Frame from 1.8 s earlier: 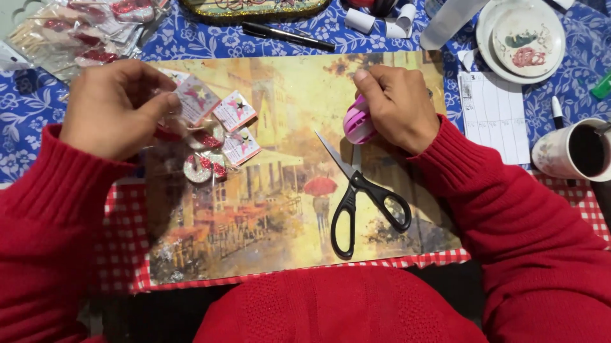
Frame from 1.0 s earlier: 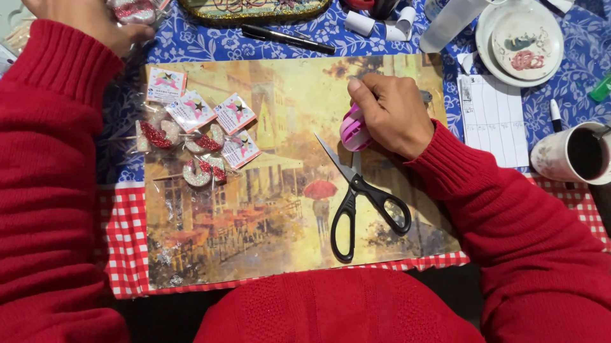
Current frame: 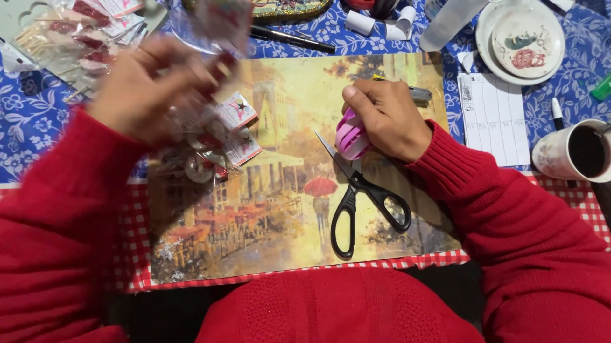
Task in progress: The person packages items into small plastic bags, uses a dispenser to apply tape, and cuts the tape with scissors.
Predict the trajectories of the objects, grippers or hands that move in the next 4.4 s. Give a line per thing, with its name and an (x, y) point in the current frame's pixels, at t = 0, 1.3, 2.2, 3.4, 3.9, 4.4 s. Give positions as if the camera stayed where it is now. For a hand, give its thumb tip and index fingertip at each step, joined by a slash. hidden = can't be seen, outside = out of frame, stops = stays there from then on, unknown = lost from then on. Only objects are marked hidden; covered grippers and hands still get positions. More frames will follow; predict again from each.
pink craft paper punch: (352, 135) (351, 150) (339, 165) (362, 122) stops
clear bag with glitter ornament and label: (216, 52) (318, 186) (321, 195) (219, 149) (193, 126) (193, 126)
left hand: (203, 78)/(206, 65) (317, 180)/(316, 180) (320, 184)/(319, 182) (215, 140)/(222, 140) (131, 62)/(123, 54) (136, 29)/outside
right hand: (349, 88)/(354, 109) (350, 100)/(353, 126) (334, 117)/(341, 141) (364, 72)/(369, 98) (362, 74)/(365, 97) (359, 73)/(367, 98)

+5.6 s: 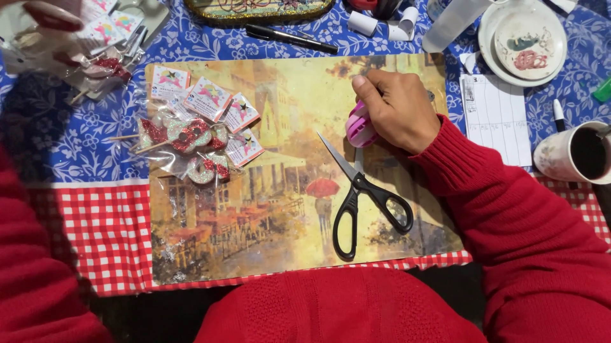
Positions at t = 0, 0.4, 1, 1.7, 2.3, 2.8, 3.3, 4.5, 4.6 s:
pink craft paper punch: (361, 125) (361, 127) (351, 147) (345, 151) (343, 154) (341, 155) (340, 157) (342, 151) (352, 127)
clear bag with glitter ornament and label: (50, 19) (129, 65) (315, 174) (317, 181) (317, 182) (316, 183) (315, 183) (315, 178) (315, 169)
right hand: (357, 78)/(368, 100) (358, 78)/(366, 103) (354, 94)/(356, 122) (345, 100)/(350, 127) (341, 103)/(348, 131) (338, 104)/(345, 133) (337, 106)/(345, 136) (339, 104)/(348, 117) (355, 85)/(361, 105)

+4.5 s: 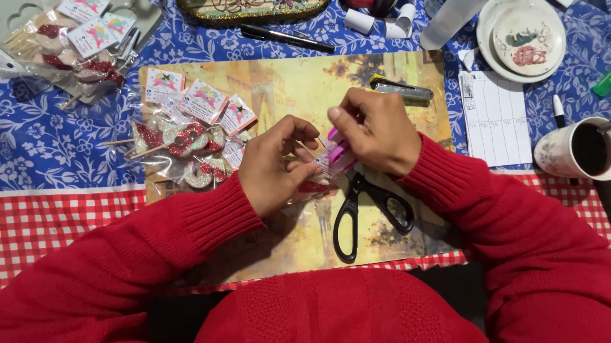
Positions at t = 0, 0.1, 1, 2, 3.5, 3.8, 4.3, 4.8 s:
pink craft paper punch: (342, 151) (351, 126) (360, 118) (355, 122) (340, 160) (339, 160) (330, 165) (322, 173)
clear bag with glitter ornament and label: (315, 178) (315, 169) (190, 151) stops
clear bag with glitter ornament and label: (73, 50) (73, 50) hidden (221, 119) (323, 183) (322, 183) (316, 177) (317, 198)
left hand: (317, 167)/(314, 136) (312, 163)/(308, 130) (105, 28)/(69, 10) (227, 100)/(246, 82) (322, 169)/(328, 152) (322, 168)/(327, 151) (341, 192)/(324, 145) (330, 182)/(321, 155)
right hand: (338, 103)/(348, 116) (354, 84)/(360, 104) (362, 64)/(364, 94) (357, 68)/(357, 99) (333, 103)/(343, 134) (332, 104)/(343, 134) (326, 122)/(345, 135) (318, 143)/(343, 152)

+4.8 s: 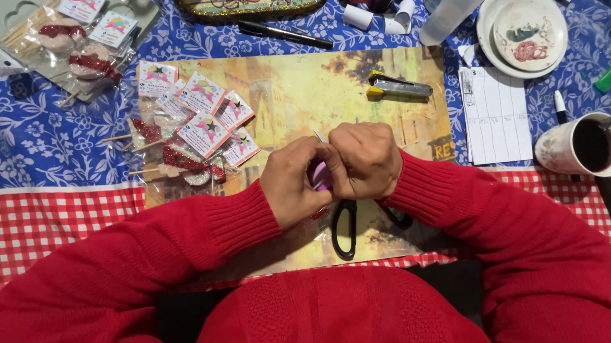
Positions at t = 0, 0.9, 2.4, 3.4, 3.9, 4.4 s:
pink craft paper punch: (323, 174) (335, 150) (318, 122) (326, 142) (336, 131) (365, 97)
clear bag with glitter ornament and label: (318, 198) (314, 180) (318, 171) (317, 183) (318, 174) (317, 172)
left hand: (331, 183)/(322, 156) (329, 178)/(322, 135) (300, 125)/(298, 125) (316, 145)/(309, 144) (308, 144)/(306, 135) (307, 147)/(306, 140)
right hand: (318, 144)/(343, 153) (343, 110)/(343, 127) (322, 163)/(321, 147) (337, 123)/(334, 95) (347, 100)/(331, 101) (380, 62)/(356, 76)

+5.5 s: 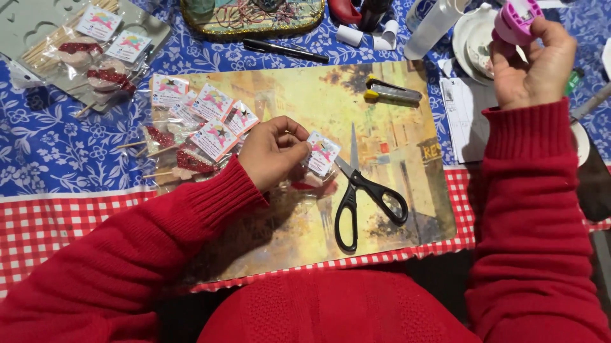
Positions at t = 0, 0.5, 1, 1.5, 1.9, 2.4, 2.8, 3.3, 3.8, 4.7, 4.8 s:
pink craft paper punch: (518, 21) (521, 22) (528, 15) (345, 130) (346, 129) (525, 31) (528, 29) (525, 24) (480, 54) (341, 113) (338, 115)
clear bag with glitter ornament and label: (314, 170) (313, 167) (305, 173) (294, 180) stops
left hand: (306, 147)/(305, 140) (309, 146)/(306, 139) (304, 152)/(300, 143) (325, 145)/(321, 143) (313, 133)/(313, 140) (318, 134)/(320, 140) (323, 139)/(324, 143) (322, 138)/(322, 143) (322, 141)/(324, 142) (313, 145)/(318, 147) (314, 148)/(319, 149)
right hand: (540, 21)/(527, 10) (512, 30)/(522, 21) (535, 17)/(544, 19) (366, 114)/(354, 117) (367, 118)/(357, 118) (539, 37)/(523, 25) (517, 31)/(541, 24) (513, 38)/(529, 27) (522, 48)/(502, 40) (341, 97)/(329, 96) (345, 90)/(326, 92)

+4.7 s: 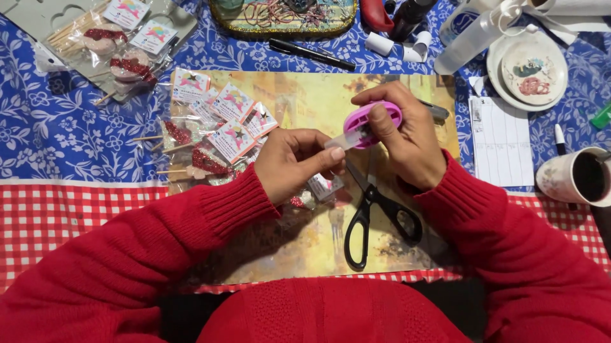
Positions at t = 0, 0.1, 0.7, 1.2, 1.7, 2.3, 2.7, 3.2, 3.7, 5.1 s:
pink craft paper punch: (370, 125) (367, 126) (360, 135) (365, 133) (362, 142) (360, 140) (364, 136) (362, 137) (370, 129) (366, 129)
left hand: (338, 154)/(342, 156) (338, 157)/(342, 159) (340, 161)/(347, 165) (344, 171)/(347, 167) (338, 182)/(346, 168) (335, 156)/(328, 140) (329, 145)/(334, 147) (328, 144)/(329, 151) (325, 132)/(329, 148) (333, 159)/(323, 142)
right hand: (374, 110)/(359, 106) (379, 103)/(356, 103) (381, 105)/(353, 113) (387, 107)/(358, 114) (389, 97)/(349, 130) (386, 112)/(352, 131) (372, 126)/(365, 114) (373, 116)/(364, 118) (388, 107)/(373, 113) (391, 98)/(360, 121)

